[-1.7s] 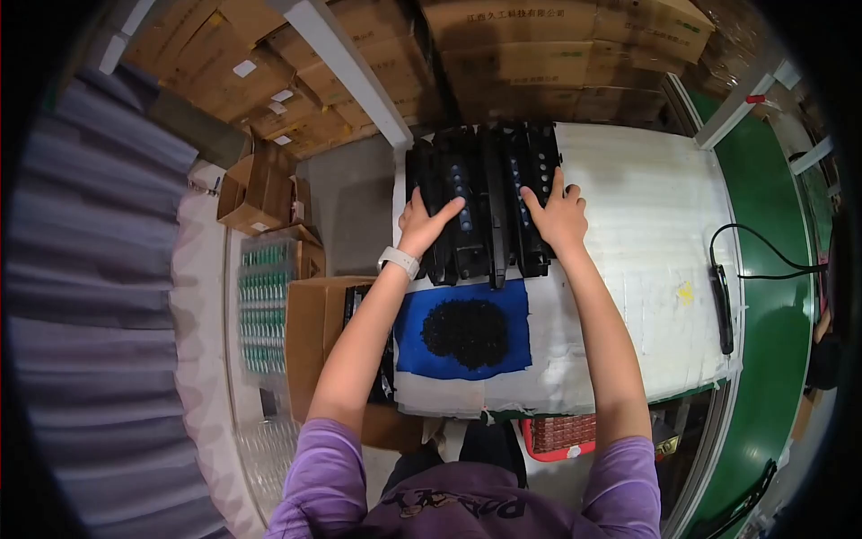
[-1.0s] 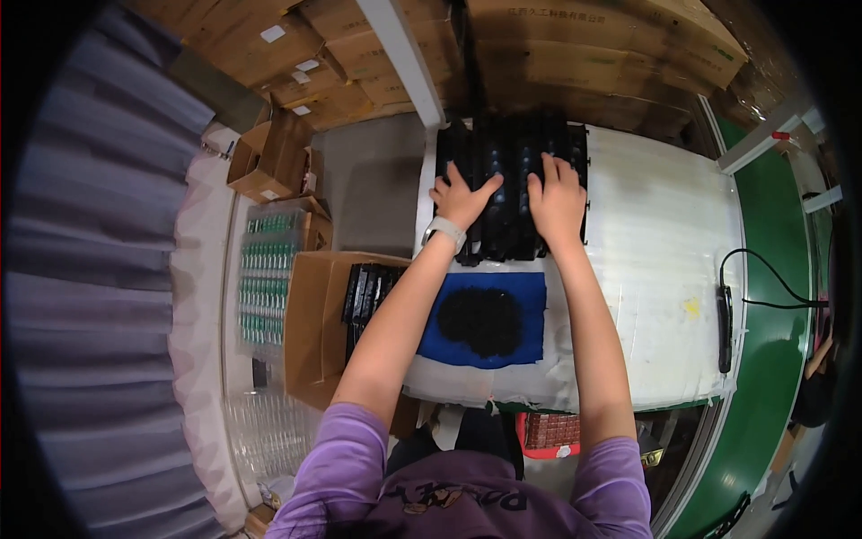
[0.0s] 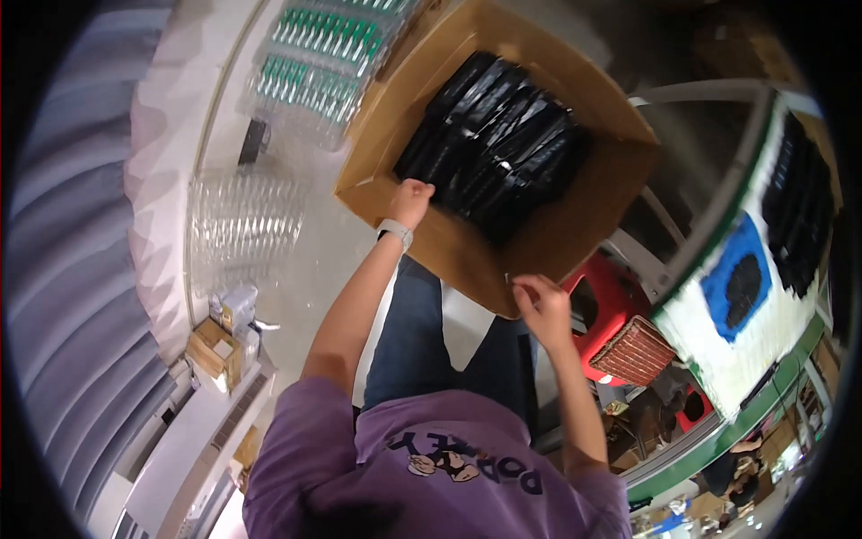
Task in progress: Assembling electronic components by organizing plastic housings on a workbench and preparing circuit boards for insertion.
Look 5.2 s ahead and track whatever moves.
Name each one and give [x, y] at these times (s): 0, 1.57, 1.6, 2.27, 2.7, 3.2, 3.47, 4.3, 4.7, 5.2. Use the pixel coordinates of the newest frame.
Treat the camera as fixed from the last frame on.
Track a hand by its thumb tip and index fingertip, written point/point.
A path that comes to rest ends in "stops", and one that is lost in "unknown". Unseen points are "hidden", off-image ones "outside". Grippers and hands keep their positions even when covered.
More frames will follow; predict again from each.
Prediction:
bunch of black plastic housings: [442, 162] [441, 160] [442, 162] [444, 162] [444, 166] [446, 177] [447, 184] [669, 429] [807, 408] [817, 284]
left hand: [430, 184]/[422, 188] [430, 163]/[424, 151] [430, 166]/[424, 153] [432, 170]/[427, 155] [435, 173]/[430, 162] [432, 183]/[419, 174] [433, 190]/[423, 179] [645, 386]/[638, 324] [814, 396]/[811, 359] [816, 268]/[806, 223]
right hand: [520, 289]/[520, 282] [445, 180]/[464, 182] [445, 180]/[463, 182] [441, 182]/[463, 180] [443, 184]/[461, 180] [443, 199]/[454, 192] [442, 210]/[457, 199] [639, 422]/[657, 373] [793, 403]/[797, 377] [812, 290]/[806, 273]

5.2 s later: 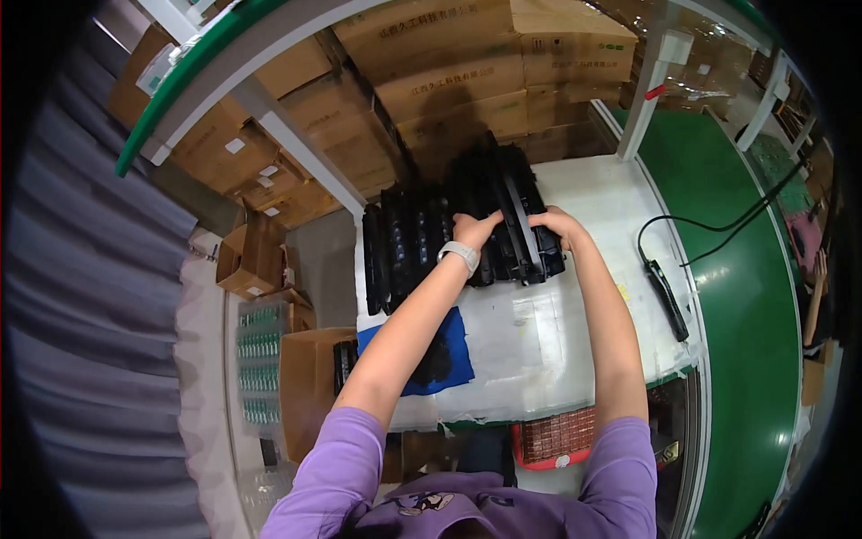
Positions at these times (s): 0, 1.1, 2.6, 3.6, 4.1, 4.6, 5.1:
left hand: [499, 212]/[465, 217] [431, 285]/[428, 278] [386, 374]/[360, 367] [384, 380]/[361, 367] [390, 377]/[369, 368] stops
right hand: [525, 220]/[521, 219] [553, 198]/[571, 194] [419, 370]/[439, 366] [418, 367]/[434, 369] stops

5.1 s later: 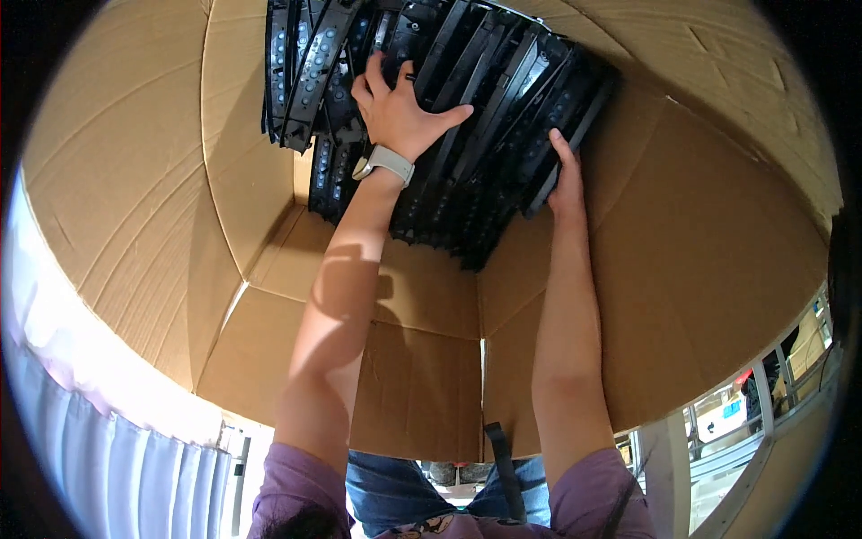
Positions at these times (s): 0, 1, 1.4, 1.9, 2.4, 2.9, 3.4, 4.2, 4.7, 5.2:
bunch of black plastic housings: [504, 110] [500, 127] [492, 147] [402, 311] outside hidden hidden hidden hidden hidden
left hand: [463, 115]/[402, 63] [469, 137]/[426, 74] [435, 166]/[419, 112] [317, 461]/[275, 354] outside unknown
right hand: [554, 131]/[553, 129] [534, 159]/[541, 148] [538, 188]/[532, 165] [495, 443]/[495, 331] outside unknown

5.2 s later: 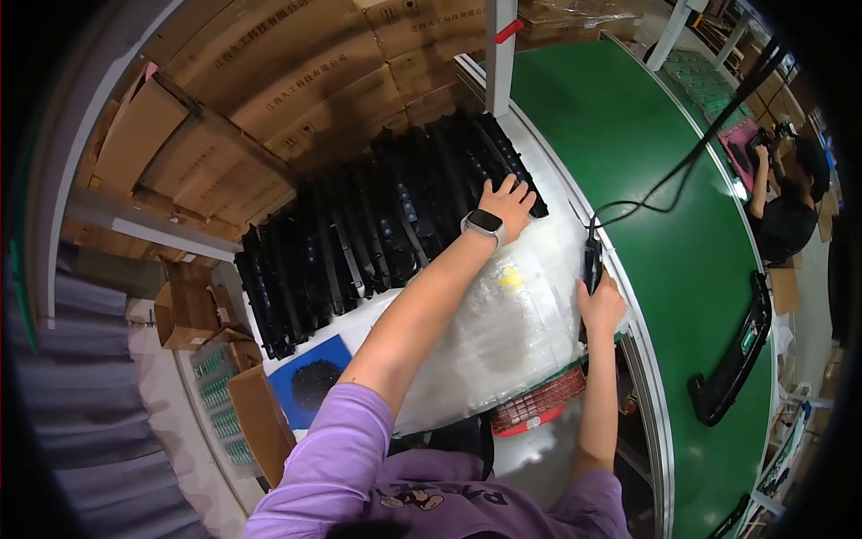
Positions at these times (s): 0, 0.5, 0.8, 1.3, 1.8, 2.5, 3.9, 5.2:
bunch of black plastic housings: [301, 385] [301, 385] [301, 385] [301, 385] [301, 385] [312, 390] [310, 393] [317, 393]
black corded electric screwdriver: [591, 283] [589, 269] [513, 346] [310, 490] hidden hidden hidden hidden
left hand: [525, 221]/[532, 193] [440, 368]/[444, 352] [332, 463]/[328, 456] [323, 479]/[320, 477] [306, 426]/[302, 428] [304, 393]/[299, 394] [292, 392]/[295, 391] [298, 388]/[301, 386]
right hand: [580, 286]/[602, 271] [582, 270]/[609, 262] [554, 267]/[581, 239] [330, 503]/[328, 496] [349, 420]/[354, 415] [332, 395]/[339, 390] [327, 399]/[336, 389] [324, 389]/[344, 378]

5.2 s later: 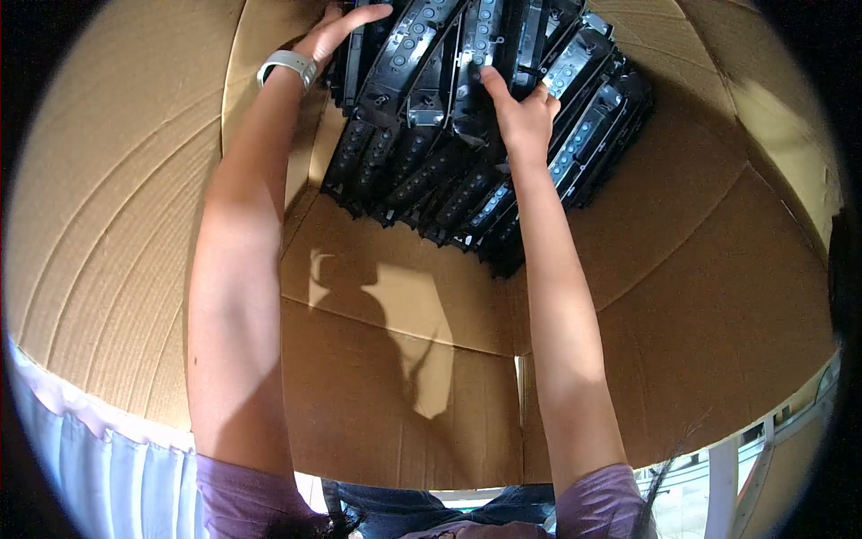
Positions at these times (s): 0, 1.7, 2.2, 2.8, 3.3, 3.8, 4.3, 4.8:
bunch of black plastic housings: [438, 65] [470, 61] [472, 63] [464, 77] [477, 128] outside hidden hidden
left hand: [381, 10]/[357, 8] [419, 34]/[384, 10] [449, 56]/[407, 3] [443, 66]/[392, 8] [445, 168]/[371, 59] outside/[228, 477] unknown
right hand: [484, 74]/[547, 89] [505, 74]/[550, 56] [511, 73]/[551, 61] [506, 84]/[526, 61] [508, 184]/[536, 128] outside/[496, 471] unknown

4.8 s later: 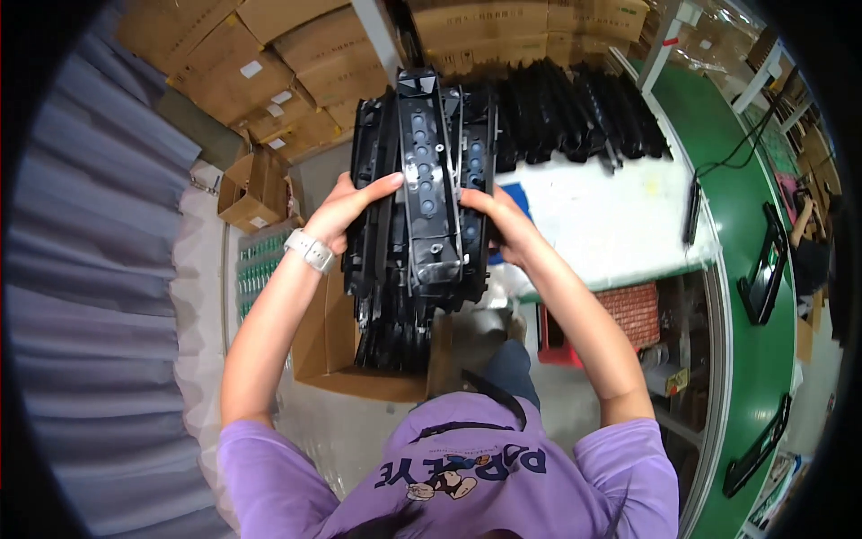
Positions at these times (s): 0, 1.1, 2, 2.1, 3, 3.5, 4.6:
bunch of black plastic housings: [420, 191] [516, 113] [513, 110] [514, 111] [405, 137] hidden hidden
left hand: [398, 176]/[385, 177] [503, 84]/[455, 102] [482, 75]/[451, 87] [479, 77]/[451, 88] [341, 354]/[342, 356] [390, 327]/[385, 329] [425, 298]/[399, 287]
right hand: [459, 194]/[458, 186] [532, 89]/[544, 73] [543, 74]/[551, 66] [542, 72]/[549, 64] [378, 389]/[377, 380] [436, 320]/[451, 316] [434, 296]/[453, 287]

